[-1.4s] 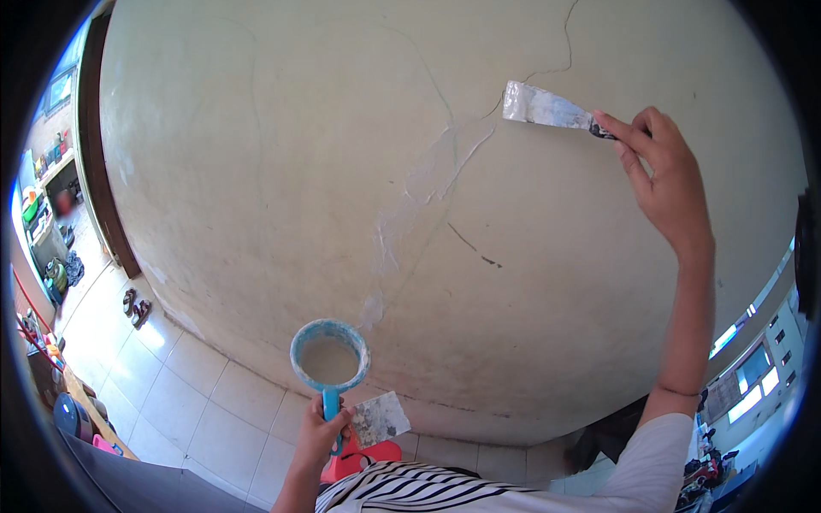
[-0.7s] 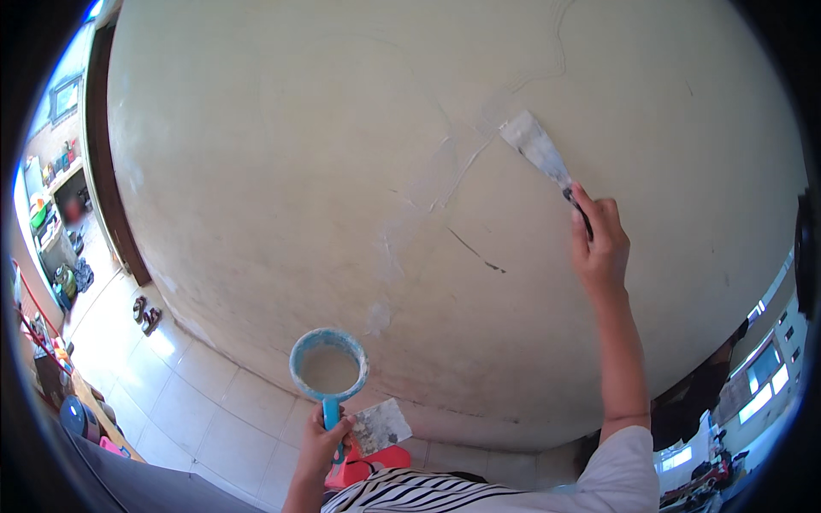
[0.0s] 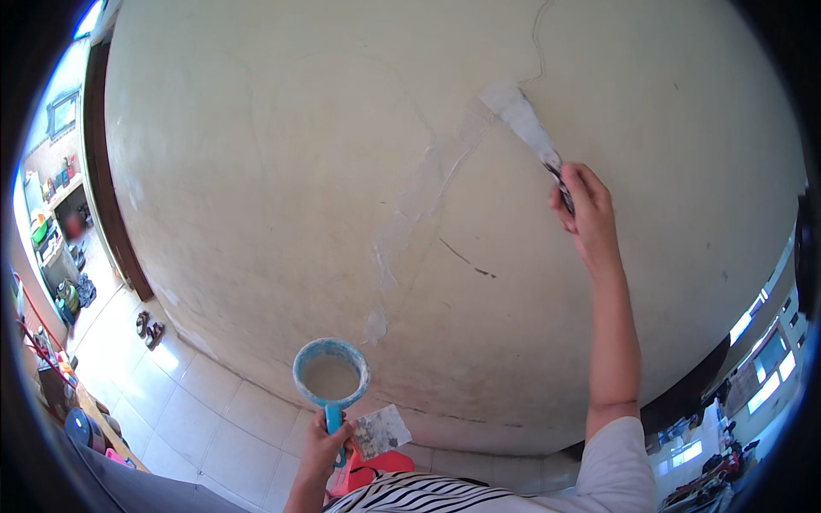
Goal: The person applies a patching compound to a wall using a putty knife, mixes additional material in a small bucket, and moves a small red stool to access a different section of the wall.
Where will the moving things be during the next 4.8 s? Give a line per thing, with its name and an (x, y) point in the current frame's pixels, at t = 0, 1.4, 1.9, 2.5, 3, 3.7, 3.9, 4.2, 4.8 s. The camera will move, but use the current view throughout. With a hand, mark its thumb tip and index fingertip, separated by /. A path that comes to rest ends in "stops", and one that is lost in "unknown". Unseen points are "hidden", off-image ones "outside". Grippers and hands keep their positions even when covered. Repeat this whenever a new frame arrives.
putty knife with black handle: (535, 136) (468, 247) (402, 314) (350, 363) (380, 350) (561, 126) (548, 143) (549, 120) (531, 155)
right hand: (567, 170)/(555, 181) (507, 243)/(509, 242) (328, 363)/(338, 361) (380, 348)/(373, 354) (427, 345)/(412, 351) (570, 181)/(576, 163) (556, 202)/(559, 185) (552, 181)/(566, 152) (532, 202)/(546, 172)

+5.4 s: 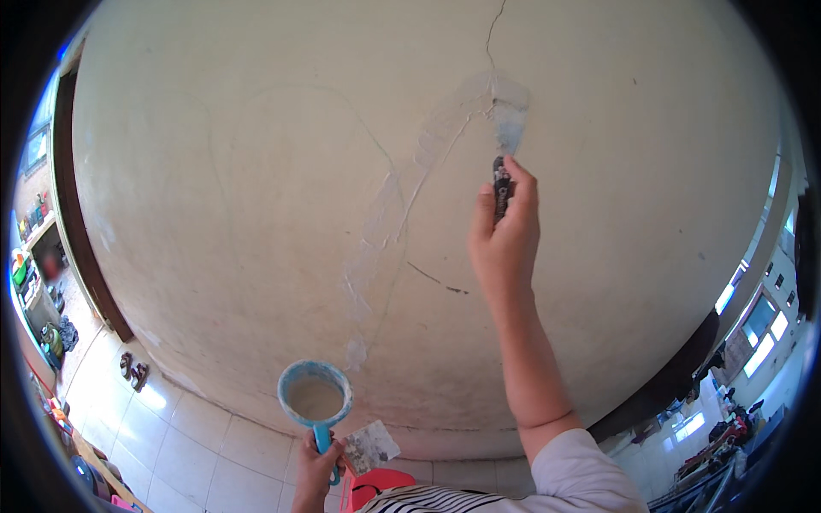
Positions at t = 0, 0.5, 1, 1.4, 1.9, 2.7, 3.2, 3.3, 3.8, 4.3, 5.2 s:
putty knife with black handle: (507, 144) (504, 105) (498, 140) (500, 148) (473, 145) (506, 150) (518, 74) (518, 72) (511, 85) (500, 118) (492, 163)
right hand: (482, 192)/(505, 164) (487, 155)/(501, 132) (487, 184)/(499, 161) (476, 193)/(492, 174) (449, 192)/(466, 174) (484, 184)/(501, 173) (508, 110)/(519, 92) (509, 113)/(517, 95) (503, 125)/(514, 103) (496, 153)/(508, 131) (468, 203)/(484, 184)

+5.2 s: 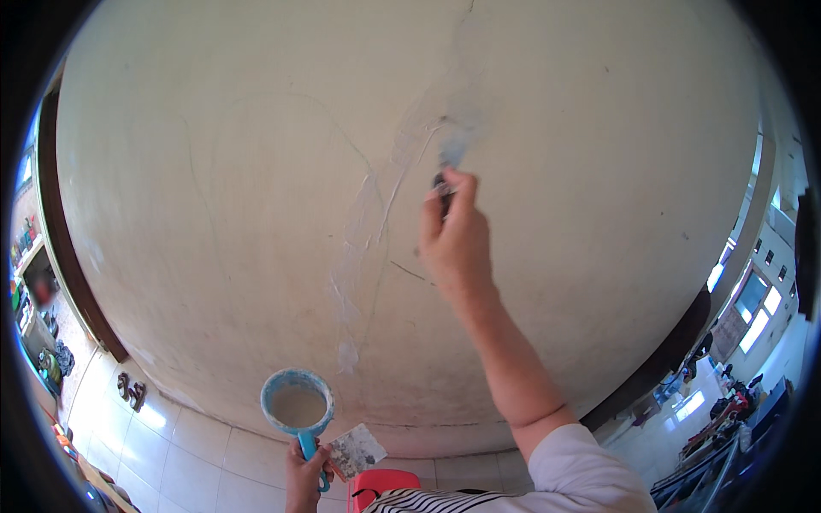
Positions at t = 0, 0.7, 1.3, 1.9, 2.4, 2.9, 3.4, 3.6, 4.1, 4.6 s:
putty knife with black handle: (450, 156) (403, 184) (422, 174) (488, 47) (403, 167) (410, 335) (351, 350) (329, 322) (336, 348) (360, 363)
small blue bucket with handle: (298, 403) (295, 406) (297, 405) (296, 402) (292, 404) (292, 419) (287, 444) (300, 455) (303, 464) (321, 472)
wide flat metal scraper: (355, 451) (354, 452) (356, 452) (356, 450) (352, 451) (356, 457) (365, 451) (376, 454) (372, 458) (382, 469)
left hand: (327, 447)/(317, 443) (326, 449)/(317, 444) (328, 449)/(320, 443) (327, 450)/(321, 441) (326, 450)/(317, 446) (330, 456)/(320, 457) (339, 462)/(330, 468) (352, 466)/(347, 474) (353, 471)/(349, 478) (366, 480)/(361, 486)
right hand: (427, 200)/(444, 179) (397, 217)/(411, 194) (426, 176)/(427, 169) (476, 76)/(488, 65) (420, 212)/(424, 187) (445, 351)/(435, 337) (366, 352)/(365, 345) (346, 320)/(346, 315) (347, 342)/(348, 336) (375, 354)/(373, 350)

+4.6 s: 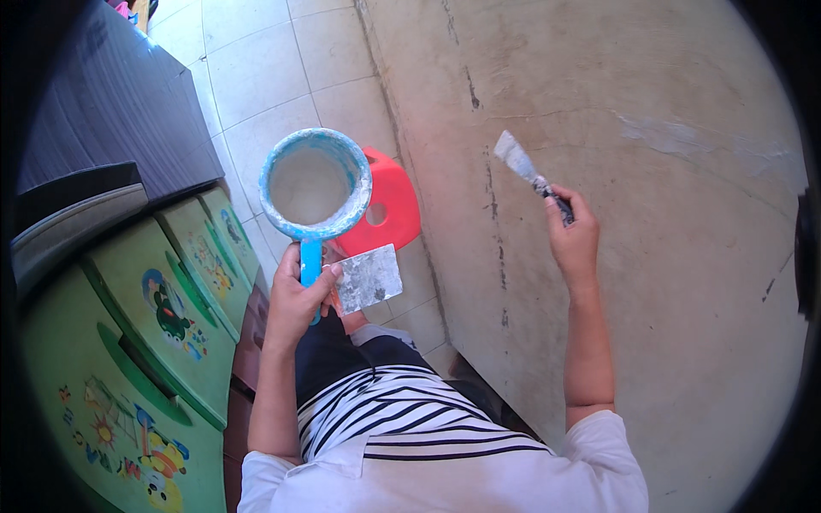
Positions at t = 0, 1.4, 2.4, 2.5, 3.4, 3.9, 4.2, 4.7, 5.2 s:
putty knife with black handle: (530, 173) (373, 201) (399, 213) (401, 214) (414, 217) (492, 171) (498, 158) (513, 107) (526, 116)
small blue bucket with handle: (316, 185) (351, 196) (363, 196) (362, 192) (356, 177) (347, 179) (346, 182) stops
left hand: (337, 266)/(325, 254) (358, 274)/(346, 251) (363, 275)/(347, 261) (362, 274)/(347, 257) (355, 257)/(342, 247) (349, 256)/(336, 245) (347, 260)/(335, 250) stops
right hand: (552, 201)/(556, 193) (389, 213)/(399, 199) (430, 224)/(435, 215) (442, 226)/(444, 220) (448, 263)/(440, 244) (502, 213)/(501, 201) (501, 188)/(503, 183) (518, 131)/(510, 135) (534, 141)/(522, 148)

